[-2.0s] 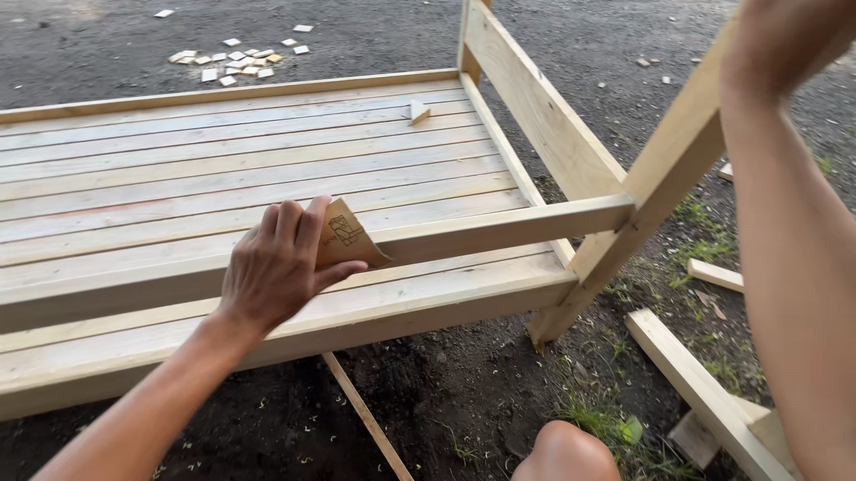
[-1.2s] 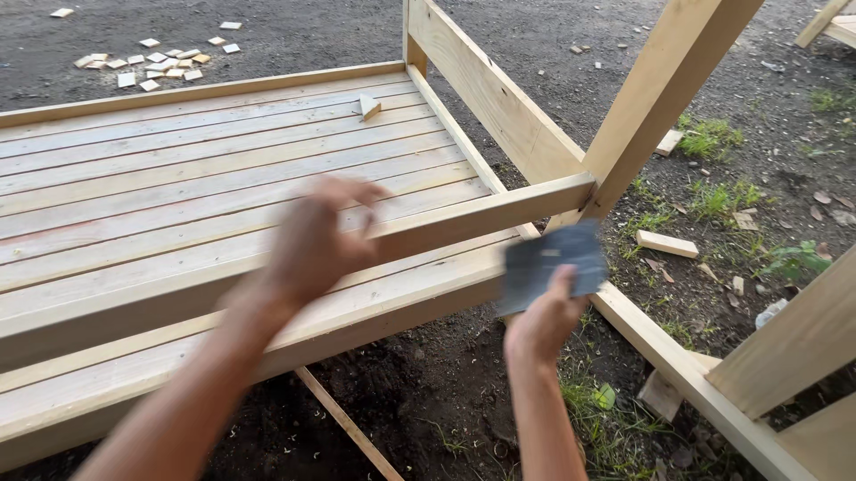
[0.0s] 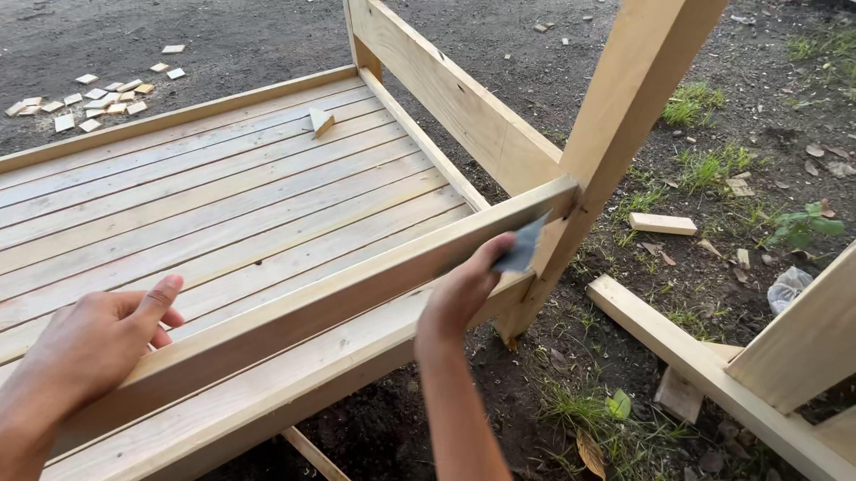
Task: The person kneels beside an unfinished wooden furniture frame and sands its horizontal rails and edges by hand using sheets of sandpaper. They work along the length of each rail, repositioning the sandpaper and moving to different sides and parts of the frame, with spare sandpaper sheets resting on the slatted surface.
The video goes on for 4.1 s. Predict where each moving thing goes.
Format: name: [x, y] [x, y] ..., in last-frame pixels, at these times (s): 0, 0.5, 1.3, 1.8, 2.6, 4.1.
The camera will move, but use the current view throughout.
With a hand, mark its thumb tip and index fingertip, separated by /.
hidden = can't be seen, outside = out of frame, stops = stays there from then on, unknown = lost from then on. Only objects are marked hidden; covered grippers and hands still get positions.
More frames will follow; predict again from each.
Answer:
sandpaper sheet, dark gray with tan backing: [516, 247] [565, 227] [550, 245] [561, 240] [507, 260] [476, 261]
left hand: [176, 285]/[166, 327] [173, 279]/[162, 323] [180, 268]/[175, 319] stops
right hand: [525, 229]/[519, 230] [557, 212]/[542, 213] [558, 224]/[536, 215] [566, 223]/[547, 218] [506, 237]/[511, 238] [489, 259]/[458, 242]

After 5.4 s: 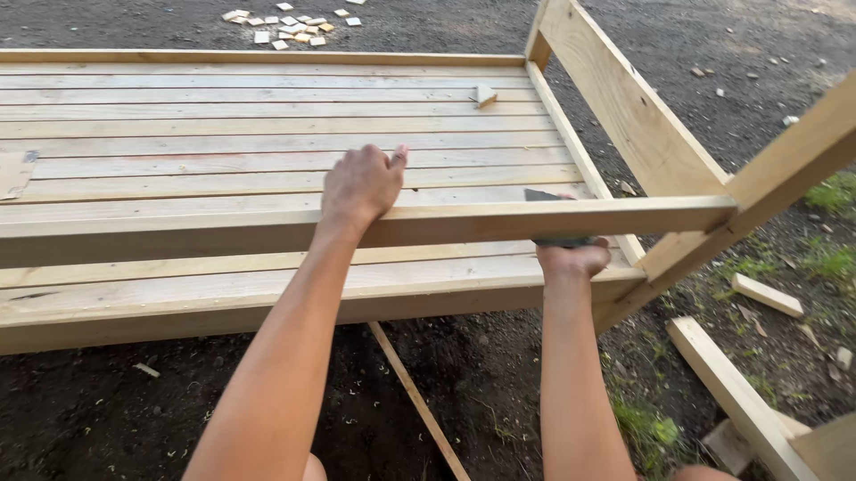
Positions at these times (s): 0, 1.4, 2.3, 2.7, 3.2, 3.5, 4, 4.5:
sandpaper sheet, dark gray with tan backing: [564, 239] [419, 265] [325, 262] [329, 263] [319, 260] [289, 260] [274, 266] [291, 251]
left hand: [406, 152]/[391, 186] [412, 258]/[408, 240] [323, 255]/[317, 238] [322, 260]/[314, 247] [310, 254]/[307, 242] [282, 260]/[275, 245] [265, 258]/[259, 241] [280, 251]/[272, 235]
right hand: [599, 235]/[586, 202] [455, 183]/[498, 229] [355, 246]/[418, 234] [359, 251]/[426, 236] [364, 219]/[429, 235] [355, 224]/[421, 236] [260, 213]/[307, 215] [266, 213]/[326, 238]

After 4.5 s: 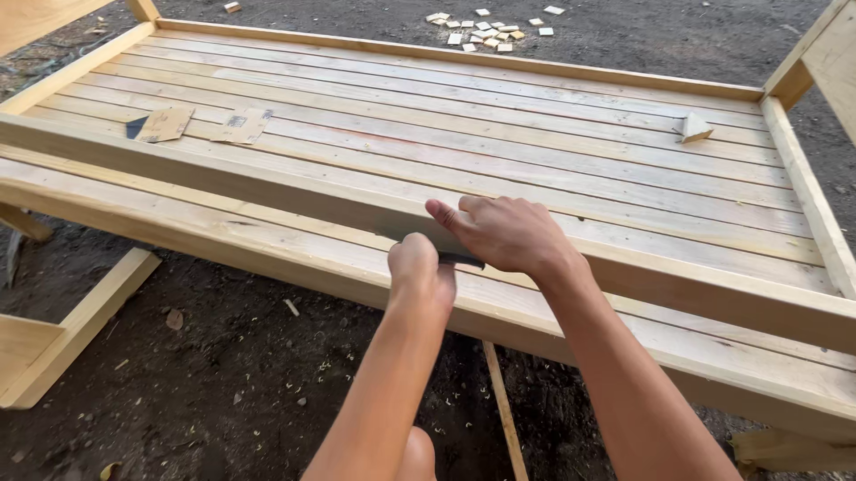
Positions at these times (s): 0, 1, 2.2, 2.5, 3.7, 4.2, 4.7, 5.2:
sandpaper sheet, dark gray with tan backing: [436, 247] [443, 247] [389, 233] [368, 226] [355, 227] [331, 229] [331, 236] [292, 223]
left hand: [426, 245]/[423, 226] [429, 234]/[425, 220] [360, 222]/[353, 215] [338, 218]/[337, 202] [335, 213]/[336, 200] [309, 219]/[311, 207] [306, 223]/[309, 213] [275, 210]/[280, 199]
right hand: [429, 205]/[477, 245] [445, 202]/[456, 227] [423, 204]/[455, 234] [375, 199]/[413, 222] [323, 195]/[400, 231] [320, 201]/[393, 234] [314, 204]/[385, 229] [299, 202]/[338, 194]

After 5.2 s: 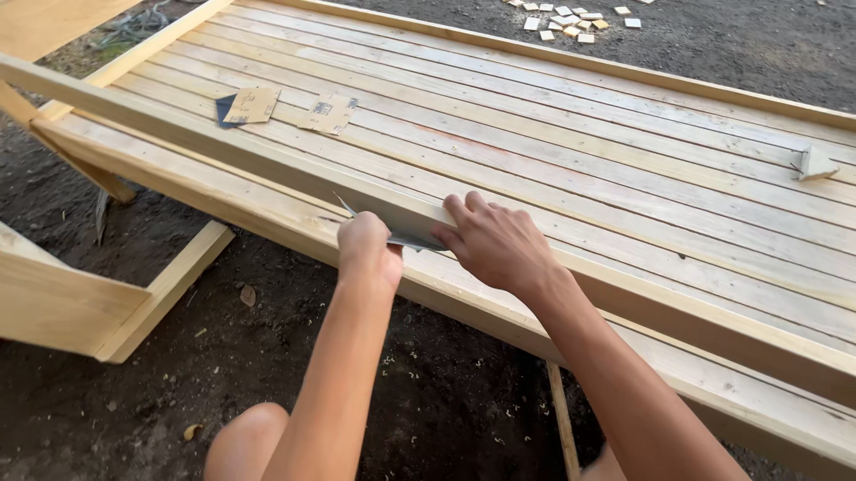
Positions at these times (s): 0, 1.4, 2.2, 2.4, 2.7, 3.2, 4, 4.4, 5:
sandpaper sheet, dark gray with tan backing: [399, 232] [490, 251] [500, 255] [509, 271] [478, 243] [511, 256] [512, 257] [523, 259] [526, 263]
left hand: [388, 220]/[386, 206] [485, 260]/[466, 239] [501, 266]/[483, 237] [513, 267]/[505, 239] [508, 248]/[511, 237] [500, 264]/[495, 235] [522, 268]/[521, 262] [531, 276]/[529, 270] [531, 264]/[538, 261]
right hand: [428, 226]/[456, 216] [540, 225]/[562, 290] [546, 221]/[564, 278] [540, 218]/[555, 268] [540, 281]/[543, 262] [559, 287]/[564, 282] [547, 263]/[541, 260] [568, 265]/[562, 267] [559, 279]/[559, 279]

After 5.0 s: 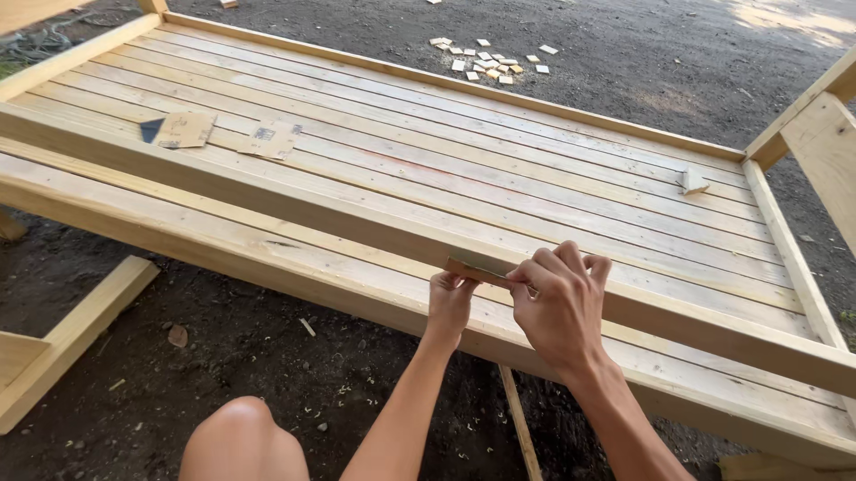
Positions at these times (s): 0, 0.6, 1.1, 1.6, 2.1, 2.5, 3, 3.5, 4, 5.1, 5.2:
sandpaper sheet, dark gray with tan backing: [480, 273] [486, 276] [488, 278] [499, 279] [525, 286] [529, 284] [538, 290] [562, 299] [579, 304] [617, 319] [609, 320]
left hand: [482, 275]/[489, 272] [487, 288]/[494, 288] [496, 287]/[502, 291] [506, 286]/[508, 292] [522, 298]/[528, 298] [527, 294]/[534, 300] [532, 298]/[538, 303] [556, 304]/[563, 307] [576, 308]/[584, 310] [590, 322]/[597, 321] [591, 316]/[597, 315]
right hand: [514, 282]/[514, 281] [522, 284]/[523, 285] [521, 296]/[527, 296] [536, 297]/[540, 298] [562, 299]/[566, 300] [570, 295]/[573, 294] [578, 299]/[579, 298] [603, 305]/[606, 305] [623, 315]/[628, 313] [655, 310]/[664, 312] [642, 316]/[652, 318]

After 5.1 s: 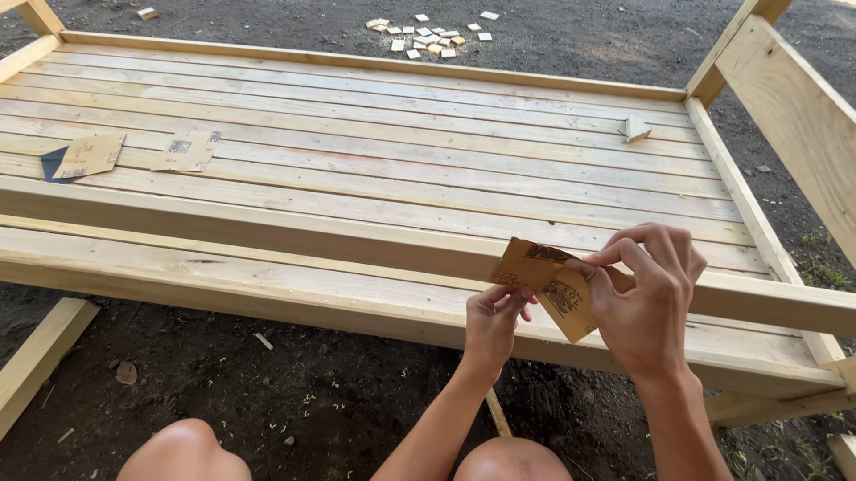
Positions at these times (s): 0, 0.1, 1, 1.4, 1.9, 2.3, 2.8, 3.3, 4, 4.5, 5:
sandpaper sheet, dark gray with tan backing: [551, 283] [545, 286] [572, 297] [598, 290] [622, 308] [623, 309] [617, 344] [618, 369] [695, 321] [691, 331] [686, 326]
left hand: [530, 290]/[538, 289] [533, 284]/[540, 282] [560, 289]/[566, 286] [573, 300]/[580, 297] [592, 303]/[597, 303] [592, 305]/[599, 306] [579, 334]/[578, 338] [581, 310]/[572, 308] [524, 216]/[495, 247] [502, 213]/[473, 240] [497, 211]/[468, 239]
right hand: [582, 269]/[589, 270] [572, 277]/[581, 278] [595, 296]/[617, 300] [624, 274]/[640, 279] [655, 305]/[672, 314] [653, 293]/[671, 299] [642, 386]/[651, 383] [656, 385]/[629, 373] [702, 313]/[676, 317] [723, 321]/[716, 310] [748, 334]/[744, 320]

